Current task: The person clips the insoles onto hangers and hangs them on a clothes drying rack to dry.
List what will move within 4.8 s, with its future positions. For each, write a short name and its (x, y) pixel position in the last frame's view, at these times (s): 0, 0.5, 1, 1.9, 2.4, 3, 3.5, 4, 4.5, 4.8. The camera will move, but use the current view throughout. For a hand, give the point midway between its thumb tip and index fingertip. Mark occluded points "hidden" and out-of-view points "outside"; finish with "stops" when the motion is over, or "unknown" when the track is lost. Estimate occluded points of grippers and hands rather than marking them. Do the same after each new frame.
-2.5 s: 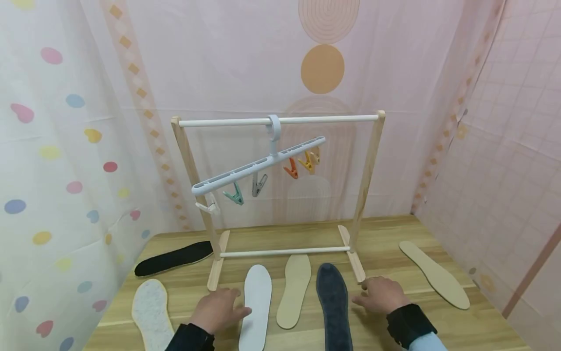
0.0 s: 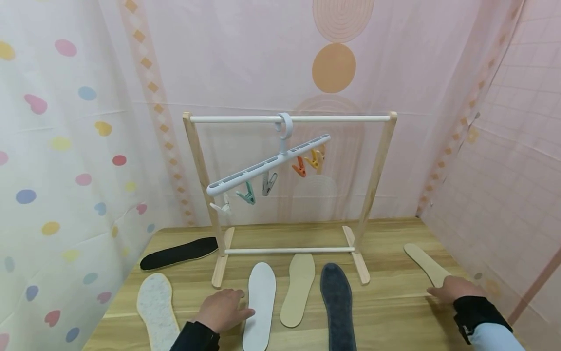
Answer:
beige insole with blue underside: (435, 272) (435, 272) (435, 272) (437, 275) (434, 275) (431, 275) (426, 269) (419, 260) (416, 254) (416, 250)

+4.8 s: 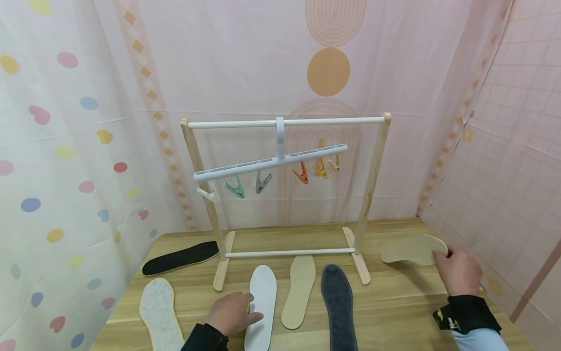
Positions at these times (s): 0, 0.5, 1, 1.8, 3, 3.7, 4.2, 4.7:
beige insole with blue underside: (413, 249) (410, 251) (408, 257) (391, 268) (363, 274) (351, 279) (344, 280) (336, 274)
left hand: (245, 308) (245, 308) (246, 306) (247, 305) (244, 297) (235, 287) (232, 281) (228, 276)
right hand: (425, 254) (415, 244) (410, 240) (388, 239) (358, 245) (344, 249) (334, 250) (327, 245)

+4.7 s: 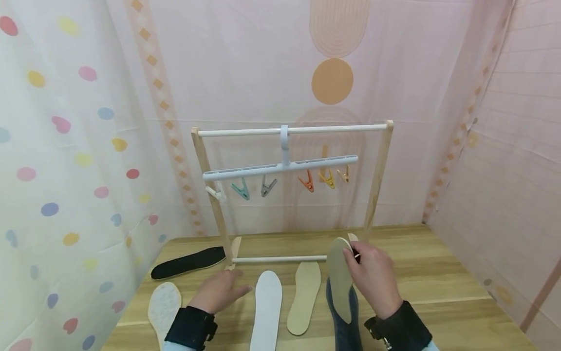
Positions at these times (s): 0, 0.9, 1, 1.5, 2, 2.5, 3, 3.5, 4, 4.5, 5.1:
beige insole with blue underside: (340, 278) (317, 277) (316, 277) (312, 279) (311, 280) (312, 280) (313, 279) (313, 281) stops
left hand: (235, 280) (227, 257) (226, 253) (216, 233) (208, 210) (207, 197) (208, 196) (208, 199) (210, 203) (209, 202) (210, 209)
right hand: (332, 249) (308, 250) (307, 251) (301, 251) (301, 254) (300, 253) (300, 253) (300, 253) stops

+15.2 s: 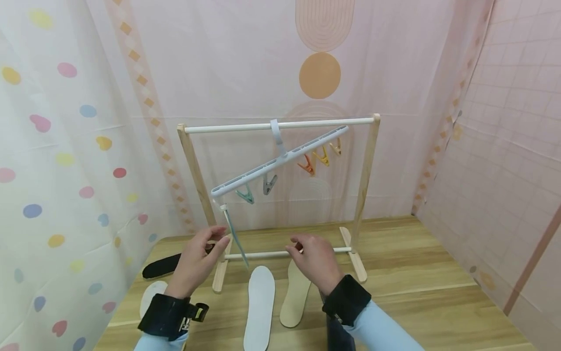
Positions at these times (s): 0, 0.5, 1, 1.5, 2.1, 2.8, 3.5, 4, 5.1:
left hand: (216, 233) (229, 244) (236, 261) (240, 266) (245, 273) (246, 278) (251, 281) stops
right hand: (276, 243) (289, 246) (302, 254) (316, 262) (324, 273) (324, 281) stops

